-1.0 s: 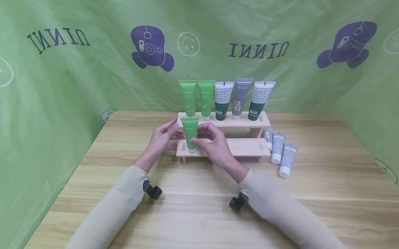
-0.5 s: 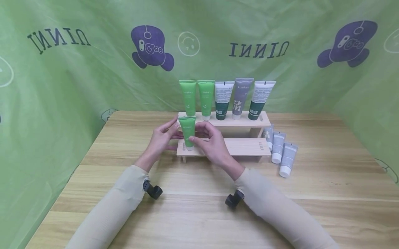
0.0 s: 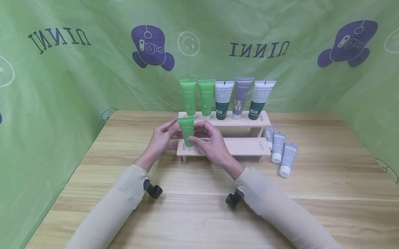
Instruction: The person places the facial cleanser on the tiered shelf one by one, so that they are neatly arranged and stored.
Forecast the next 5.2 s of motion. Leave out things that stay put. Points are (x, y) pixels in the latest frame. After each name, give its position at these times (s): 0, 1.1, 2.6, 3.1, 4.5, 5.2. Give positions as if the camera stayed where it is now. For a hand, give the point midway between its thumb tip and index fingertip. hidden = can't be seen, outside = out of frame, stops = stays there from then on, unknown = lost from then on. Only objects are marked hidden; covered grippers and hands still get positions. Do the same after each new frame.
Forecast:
right hand: (190, 133) (202, 135) (299, 146) (299, 152) (294, 149) (298, 148)

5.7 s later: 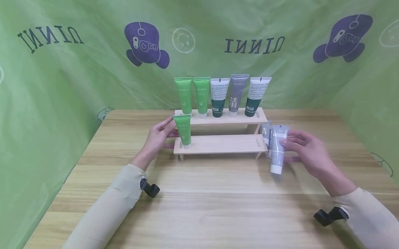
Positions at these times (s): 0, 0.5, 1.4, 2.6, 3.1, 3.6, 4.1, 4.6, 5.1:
gray cleanser tube with small print: (278, 149) (252, 143) (211, 131) (201, 129) stops
right hand: (284, 138) (257, 131) (216, 123) (205, 122) (206, 124) (221, 126) (254, 128) (283, 129) (285, 131)

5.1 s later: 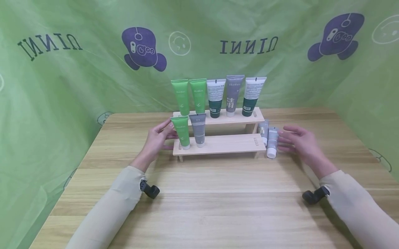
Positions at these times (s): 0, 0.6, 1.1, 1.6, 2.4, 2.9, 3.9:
gray cleanser tube with small print: (272, 142) (272, 142) (271, 142) (271, 142) (274, 142) (275, 141) (281, 134)
right hand: (283, 130) (280, 133) (277, 134) (275, 136) (277, 135) (280, 134) (288, 129)

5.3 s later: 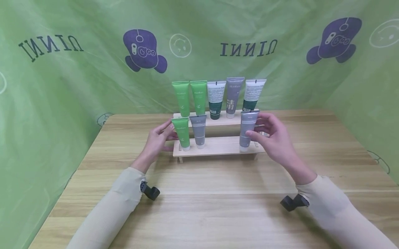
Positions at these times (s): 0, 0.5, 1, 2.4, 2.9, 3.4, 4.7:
gray cleanser tube with small print: (247, 130) (231, 129) (221, 129) (216, 130) stops
right hand: (251, 125) (235, 124) (223, 123) (218, 126) (219, 126) (231, 130) (274, 124)

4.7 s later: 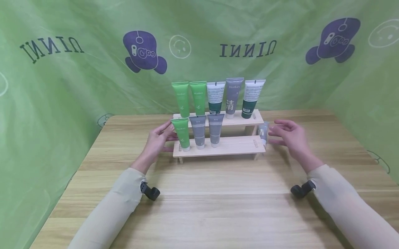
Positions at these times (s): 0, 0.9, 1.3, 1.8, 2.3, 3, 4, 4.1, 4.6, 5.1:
gray cleanser tube with large Chinese character: (263, 134) (263, 134) (263, 135) (263, 134) (266, 134) (271, 134) (279, 128) (279, 127) (265, 127) (248, 130)
right hand: (274, 124) (270, 128) (266, 130) (263, 130) (267, 129) (273, 129) (284, 123) (283, 122) (268, 123) (251, 127)

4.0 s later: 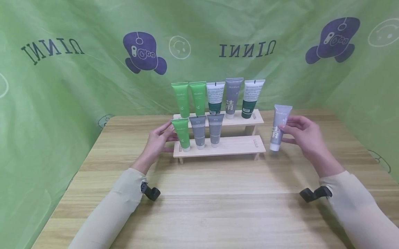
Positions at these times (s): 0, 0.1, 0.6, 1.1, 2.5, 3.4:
gray cleanser tube with large Chinese character: (279, 127) (278, 126) (264, 127) (247, 130) (233, 129) hidden
right hand: (284, 123) (283, 122) (267, 123) (251, 127) (238, 126) unknown

